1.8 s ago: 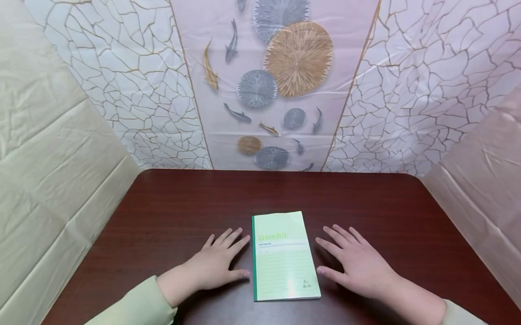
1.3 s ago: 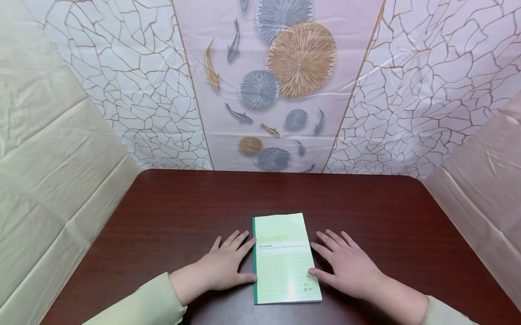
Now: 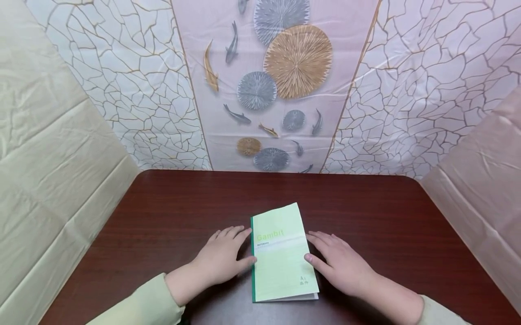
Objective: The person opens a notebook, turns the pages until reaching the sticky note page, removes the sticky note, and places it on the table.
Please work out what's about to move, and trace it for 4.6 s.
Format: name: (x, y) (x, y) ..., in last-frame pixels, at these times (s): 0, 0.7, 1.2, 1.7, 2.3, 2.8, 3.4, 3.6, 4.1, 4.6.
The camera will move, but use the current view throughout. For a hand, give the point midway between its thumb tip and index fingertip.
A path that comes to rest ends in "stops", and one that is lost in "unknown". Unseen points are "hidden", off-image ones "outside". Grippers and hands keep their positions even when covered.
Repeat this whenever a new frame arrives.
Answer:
green-covered lined notebook: (281, 255) (276, 257) (272, 260) (271, 260) (268, 259) (261, 258) stops
left hand: (259, 242) (264, 224) (268, 223) (263, 223) (237, 223) (221, 229) (215, 231) (213, 235) (212, 246) (212, 250)
right hand: (310, 244) (292, 239) (274, 250) (281, 254) (306, 252) (303, 255) (308, 256) unknown

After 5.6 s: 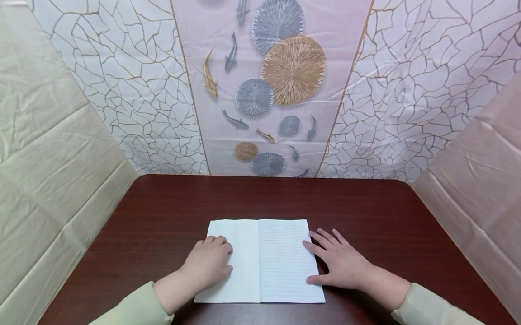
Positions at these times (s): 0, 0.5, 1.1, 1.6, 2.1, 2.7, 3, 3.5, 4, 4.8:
green-covered lined notebook: (260, 260) (260, 261) (262, 260) (261, 261) (261, 261) (262, 261) (261, 261) (262, 261) (265, 260) (259, 247)
left hand: (236, 259) (265, 260) (273, 264) unknown

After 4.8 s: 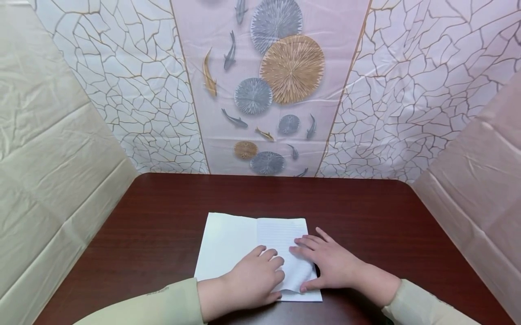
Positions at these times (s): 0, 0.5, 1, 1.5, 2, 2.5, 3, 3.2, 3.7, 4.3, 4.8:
green-covered lined notebook: (256, 246) (256, 245) (258, 238) (261, 255) (258, 257) stops
left hand: (283, 285) (282, 280) (276, 271) (257, 251) (241, 249) (216, 257) (201, 278) (200, 284) (201, 287) (207, 280) (250, 265)
right hand: (299, 266) (303, 266) (314, 245) (309, 258) stops

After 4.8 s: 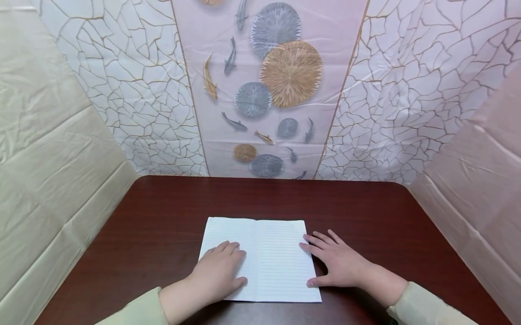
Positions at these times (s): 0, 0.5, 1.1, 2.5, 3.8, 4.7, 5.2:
green-covered lined notebook: (257, 259) (258, 260) (259, 261) (259, 261) (257, 247) (257, 249) (262, 239)
left hand: (250, 266) (265, 266) unknown

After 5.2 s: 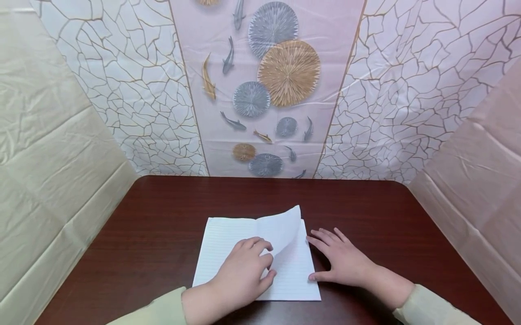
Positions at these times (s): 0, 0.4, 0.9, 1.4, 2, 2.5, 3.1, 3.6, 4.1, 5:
green-covered lined notebook: (260, 238) (259, 256) (256, 258) (256, 258) (256, 258) (257, 259) (257, 259) (257, 259) (257, 259) (260, 256)
left hand: (275, 269) (252, 256) (238, 254) (218, 261) (203, 278) (200, 289) (200, 290) (204, 283) (245, 266) (271, 269)

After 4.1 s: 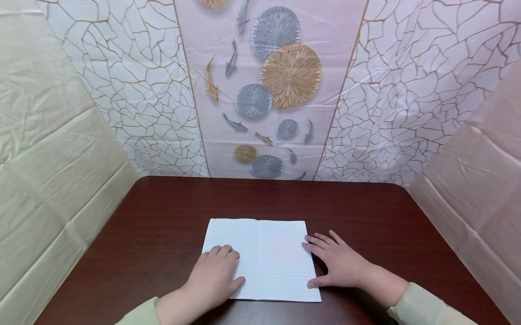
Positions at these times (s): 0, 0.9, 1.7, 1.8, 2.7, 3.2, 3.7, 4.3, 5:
green-covered lined notebook: (258, 259) (261, 256) (261, 256) (260, 256) (262, 258) (260, 250) (260, 249) (260, 249) (260, 243)
left hand: (246, 266) (272, 269) unknown
right hand: (309, 261) (310, 260) (309, 266) (309, 266) (307, 265) (305, 263) (305, 262) (305, 263) (315, 246)

